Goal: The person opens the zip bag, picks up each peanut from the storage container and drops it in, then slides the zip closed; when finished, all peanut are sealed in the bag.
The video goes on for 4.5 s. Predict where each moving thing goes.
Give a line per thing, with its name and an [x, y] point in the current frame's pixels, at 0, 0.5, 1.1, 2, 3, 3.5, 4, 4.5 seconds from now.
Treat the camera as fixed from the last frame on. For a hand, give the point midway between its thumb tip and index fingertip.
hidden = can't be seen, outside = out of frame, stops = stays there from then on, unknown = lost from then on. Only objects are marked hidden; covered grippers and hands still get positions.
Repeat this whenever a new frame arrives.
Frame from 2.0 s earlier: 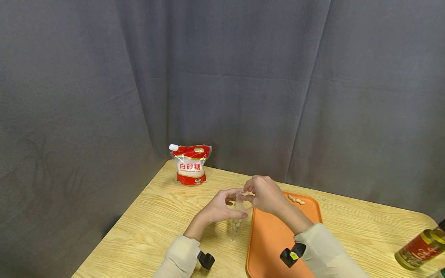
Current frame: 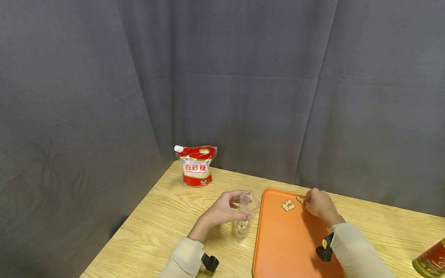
peanut in shell: [306, 202] [306, 203] [299, 197] [271, 187] [247, 194] hidden hidden hidden
right hand: [303, 200] [304, 201] [295, 193] [269, 185] [245, 193] [252, 189] [280, 190] [288, 202]

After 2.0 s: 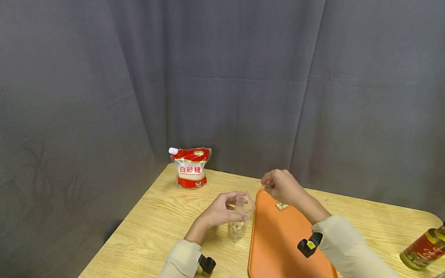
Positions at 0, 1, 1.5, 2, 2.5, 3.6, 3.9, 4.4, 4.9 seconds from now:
peanut in shell: [265, 186] [242, 193] hidden hidden hidden hidden hidden hidden hidden
peanut in shell: [284, 206] [284, 206] [284, 206] [284, 206] [284, 206] [284, 204] [283, 200] [274, 192] [253, 191]
right hand: [263, 184] [240, 193] [247, 188] [274, 189] [281, 201] [281, 201] [281, 198] [273, 191] [251, 189]

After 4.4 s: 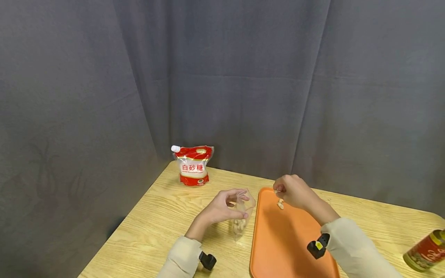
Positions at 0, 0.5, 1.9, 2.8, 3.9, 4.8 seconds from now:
peanut in shell: [277, 192] [255, 189] hidden hidden hidden hidden
peanut in shell: [280, 206] [280, 206] [280, 206] [279, 204] [280, 200] [263, 191]
right hand: [275, 190] [254, 188] [265, 186] [277, 202] [278, 197] [262, 189]

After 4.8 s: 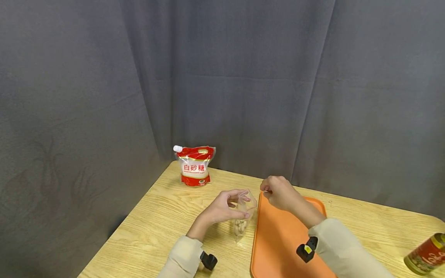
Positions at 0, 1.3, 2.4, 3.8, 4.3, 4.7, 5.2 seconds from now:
peanut in shell: [265, 192] [245, 194] hidden hidden hidden hidden hidden
peanut in shell: hidden hidden [281, 201] [281, 200] [278, 192] [267, 189] [254, 190]
right hand: [263, 190] [242, 192] [276, 193] [279, 198] [276, 190] [265, 188] [253, 189]

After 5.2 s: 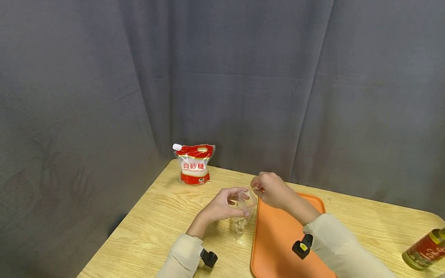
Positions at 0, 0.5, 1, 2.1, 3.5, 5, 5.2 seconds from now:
peanut in shell: [254, 188] [247, 192] [245, 194] hidden hidden hidden hidden
peanut in shell: [296, 197] [296, 197] [296, 197] hidden [294, 197] [262, 189] [255, 188]
right hand: [253, 187] [245, 191] [241, 193] [281, 187] [289, 194] [260, 186] [253, 186]

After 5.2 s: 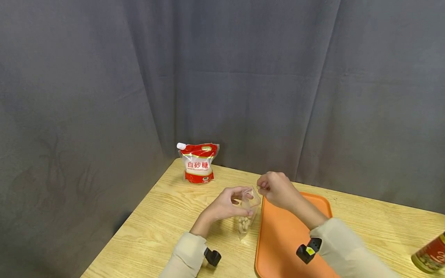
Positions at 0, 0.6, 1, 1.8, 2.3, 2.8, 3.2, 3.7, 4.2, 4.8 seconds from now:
clear plastic zip bag: [246, 213] [245, 214] [246, 214] [246, 210] [256, 201] [265, 202] [269, 204] [269, 208] [266, 211] [266, 211]
peanut in shell: [260, 188] [249, 194] [250, 193] hidden hidden hidden hidden hidden hidden hidden
left hand: [252, 197] [252, 198] [253, 197] [250, 191] [249, 182] [250, 183] [252, 185] [258, 189] stops
right hand: [258, 186] [248, 191] [249, 192] [254, 203] [271, 186] [280, 189] [286, 191] [283, 189] [261, 191] [267, 192]

